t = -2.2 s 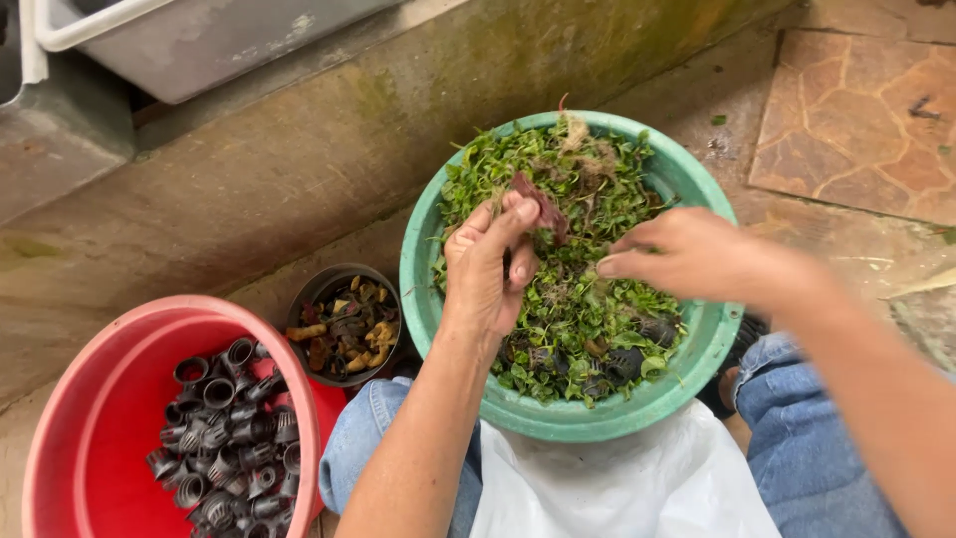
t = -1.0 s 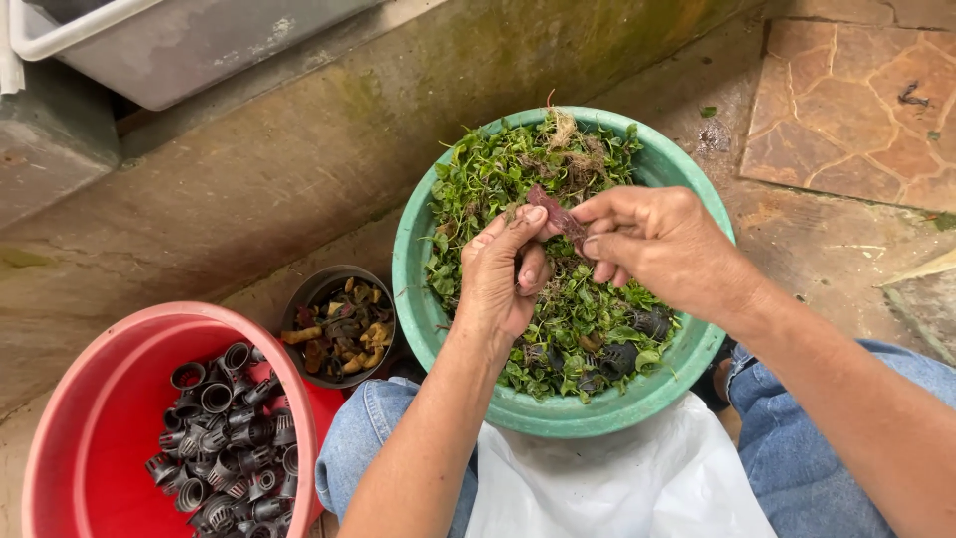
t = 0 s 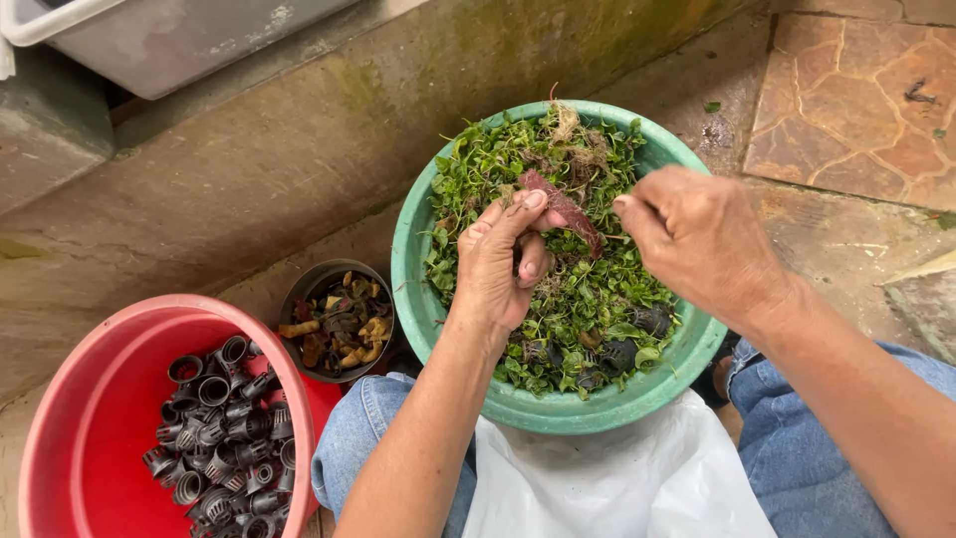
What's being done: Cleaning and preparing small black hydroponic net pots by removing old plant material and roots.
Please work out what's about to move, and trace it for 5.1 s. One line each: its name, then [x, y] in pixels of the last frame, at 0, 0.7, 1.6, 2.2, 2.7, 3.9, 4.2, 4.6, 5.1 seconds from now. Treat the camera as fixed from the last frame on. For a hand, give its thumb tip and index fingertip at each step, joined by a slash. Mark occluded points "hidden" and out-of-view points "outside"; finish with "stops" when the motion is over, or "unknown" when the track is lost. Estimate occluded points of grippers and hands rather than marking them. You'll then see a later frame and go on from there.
maroon felt wick strip: [563, 208] [585, 200] [565, 202] [599, 223] [595, 219] [570, 221] [568, 215] [350, 236] hidden
left hand: [532, 200]/[533, 199] [581, 217]/[589, 225] [574, 224]/[570, 221] [589, 233]/[593, 224] [583, 228]/[586, 220] [537, 207]/[543, 211] [539, 210]/[543, 212] [353, 250]/[348, 248] [392, 238]/[384, 198]
right hand: [616, 212]/[631, 223] [609, 220]/[610, 214] [603, 221]/[605, 214] [613, 214]/[611, 207] [612, 223]/[610, 220] [641, 215]/[618, 217] [596, 243]/[596, 228] [637, 232]/[637, 225] [605, 243]/[586, 225]

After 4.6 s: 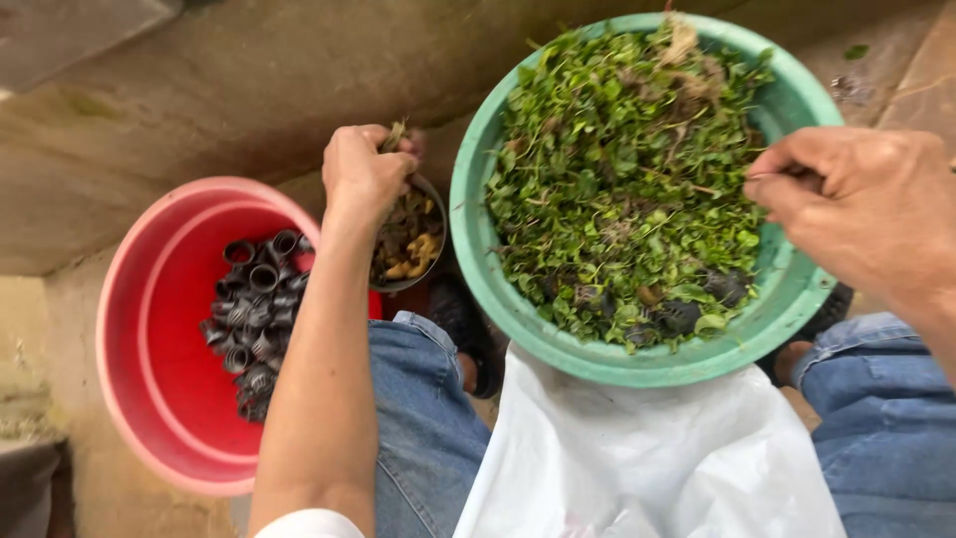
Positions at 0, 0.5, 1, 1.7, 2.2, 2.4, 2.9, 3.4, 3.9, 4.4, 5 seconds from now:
yellow-brown sponge piece: [650, 294] [650, 294] [647, 276] [676, 247] [736, 94] [741, 106] [752, 132] stops
black plastic net pot: [724, 285] [724, 285] [724, 285] [724, 285] [724, 285] [724, 285] [707, 276] [690, 267] [727, 283] [655, 232] [623, 216]
left hand: [411, 160]/[406, 158] [455, 152]/[453, 103] [534, 191]/[525, 140] [532, 176]/[531, 145] [517, 172]/[510, 134] [506, 166]/[497, 131] [511, 169]/[504, 132] [515, 170]/[508, 133] [528, 180]/[521, 145] [671, 282]/[670, 216] [627, 244]/[613, 178]
right hand: [755, 177]/[756, 168] [696, 191]/[676, 168] [651, 281]/[658, 273] [680, 240]/[679, 232] [748, 95]/[739, 91] [744, 162]/[732, 151] [696, 285]/[682, 262] [716, 265]/[719, 236] [740, 291]/[768, 295] [705, 253]/[680, 246] [718, 277]/[723, 263]

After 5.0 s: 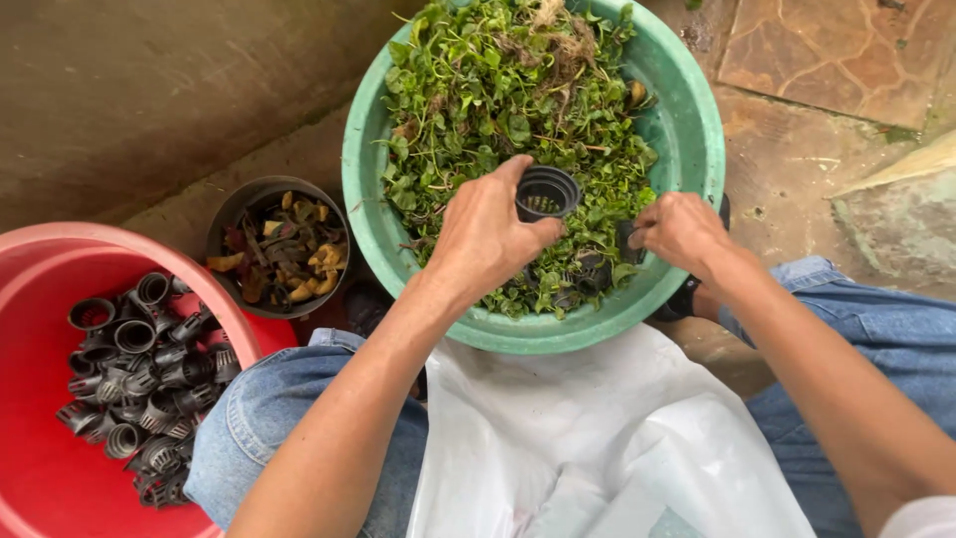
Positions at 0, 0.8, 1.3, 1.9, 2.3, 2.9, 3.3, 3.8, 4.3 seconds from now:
black plastic net pot: [545, 196] [524, 216] [602, 243] [771, 279] [724, 145] [772, 99] [748, 113] [855, 177] [766, 196]
black plastic net pot: [632, 241] [660, 240] [615, 217] [657, 141] [670, 99] [719, 81] [690, 99] [745, 90] [700, 123]
left hand: [555, 225]/[527, 158] [530, 217]/[504, 168] [565, 237]/[585, 204] [621, 292]/[651, 184] [635, 225]/[624, 112] [650, 205]/[644, 96] [634, 216]/[642, 108] [669, 291]/[701, 164] [647, 328]/[667, 189]
right hand: [639, 240]/[640, 226] [675, 250]/[678, 233] [645, 232]/[635, 212] [709, 194]/[699, 166] [748, 125]/[745, 129] [768, 122]/[809, 83] [861, 57]/[852, 58] [797, 123]/[820, 78] [857, 121]/[880, 78]

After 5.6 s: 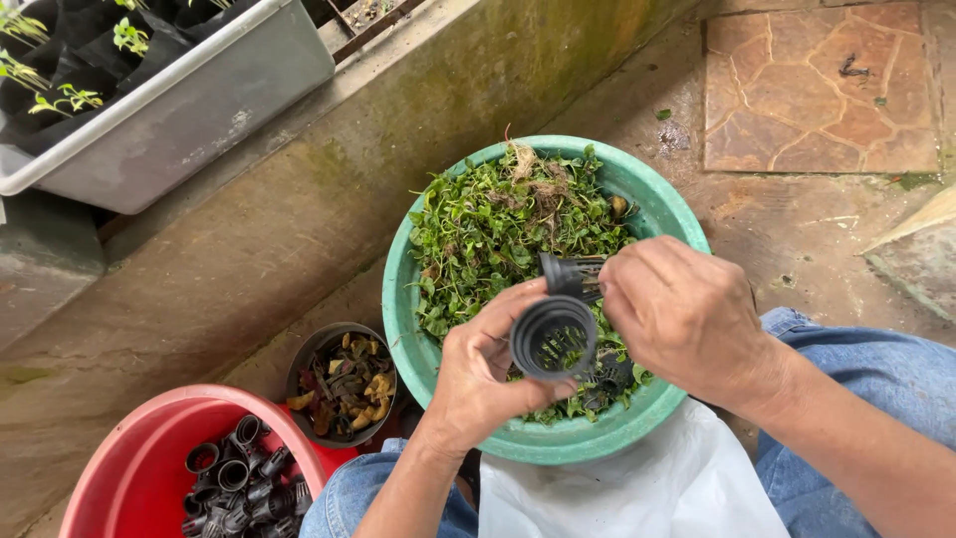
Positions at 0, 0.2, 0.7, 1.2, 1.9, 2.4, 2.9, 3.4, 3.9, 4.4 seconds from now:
black plastic net pot: [553, 338] [513, 302] [512, 286] [516, 292] [500, 289] [502, 293] [542, 328] [520, 309] [488, 292] [500, 306]
black plastic net pot: [569, 276] [557, 279] [556, 273] [557, 289] [542, 287] [541, 290] [569, 295] [554, 296] [527, 286] [530, 290]
left hand: [568, 398]/[560, 302] [514, 341]/[516, 276] [512, 315]/[513, 259] [510, 316]/[520, 270] [505, 323]/[509, 268] [506, 325]/[508, 273] [545, 375]/[551, 296] [526, 350]/[530, 286] [476, 307]/[487, 267] [482, 320]/[507, 276]
right hand: [610, 282]/[616, 275] [655, 238]/[661, 242] [603, 297]/[587, 271] [585, 317]/[570, 293] [578, 294]/[572, 294] [658, 257]/[631, 252] [595, 302]/[600, 304] [580, 315]/[571, 299] [729, 296]/[707, 316] [549, 312]/[544, 284]

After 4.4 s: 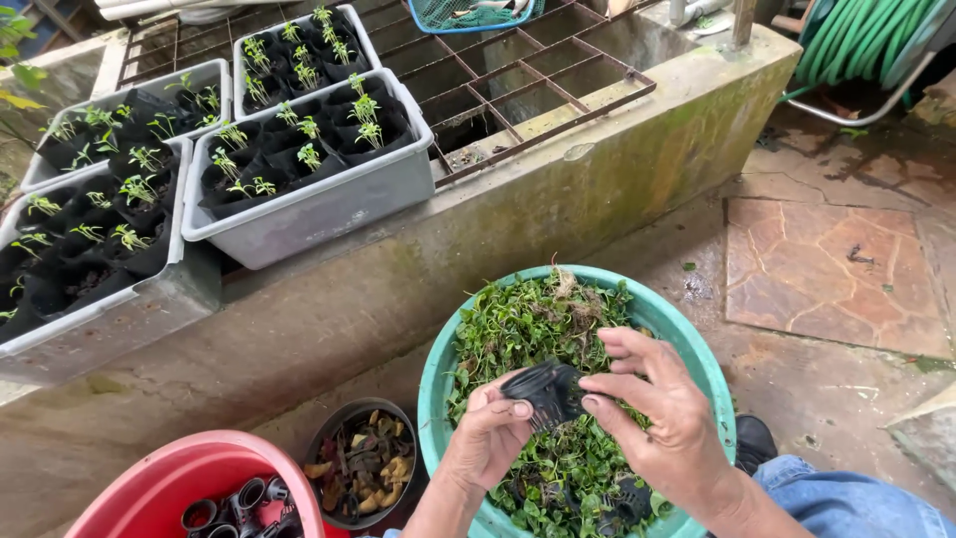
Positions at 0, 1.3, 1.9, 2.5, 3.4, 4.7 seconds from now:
black plastic net pot: [541, 393] [579, 403] [610, 385] [616, 417] [581, 403] hidden
black plastic net pot: [568, 383] [556, 352] [574, 396] [562, 385] [547, 371] hidden
black plastic net pot: [633, 498] [633, 498] [633, 498] [633, 498] [633, 498] [604, 475]
left hand: [526, 403]/[547, 368] [570, 434]/[567, 368] [586, 429]/[580, 382] [624, 434]/[621, 410] [595, 420]/[574, 384] [400, 384]/[388, 363]
right hand: [589, 403]/[588, 378] [600, 405]/[613, 356] [643, 379]/[631, 366] [622, 396]/[628, 363] [590, 407]/[589, 393] [618, 487]/[600, 464]

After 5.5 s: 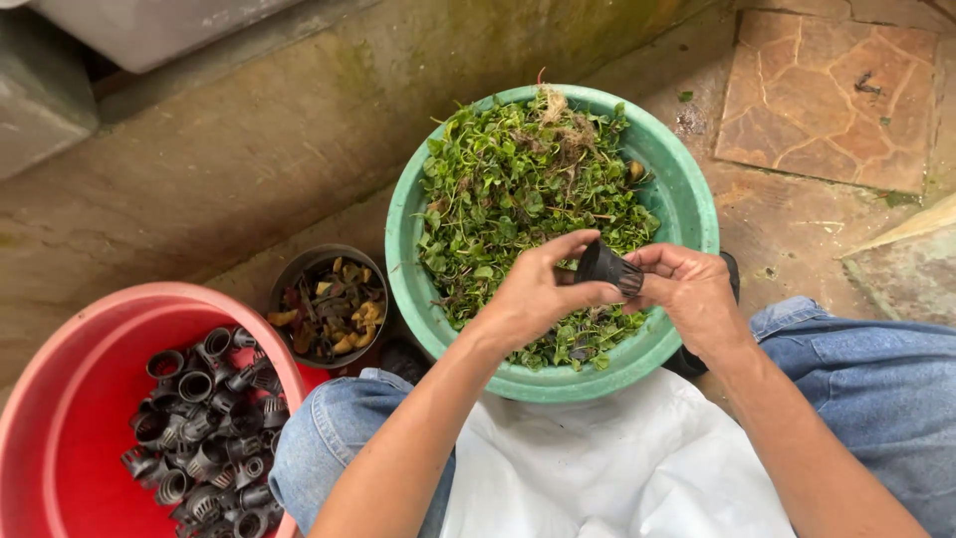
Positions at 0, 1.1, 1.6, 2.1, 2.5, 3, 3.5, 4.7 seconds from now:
black plastic net pot: [608, 271] [586, 273] [585, 233] hidden hidden hidden hidden hidden
left hand: [613, 300]/[598, 233] [566, 258]/[586, 251] [576, 376]/[578, 369] [503, 344]/[495, 339] [474, 283]/[445, 284] [472, 278]/[443, 275] [468, 267]/[445, 266] [476, 274]/[454, 268]
right hand: [630, 278]/[623, 264] [601, 279]/[606, 227] [585, 231]/[599, 210] [543, 292]/[555, 287] [613, 307]/[601, 303] [575, 275]/[595, 244] [570, 276]/[565, 263] [592, 209]/[590, 207]

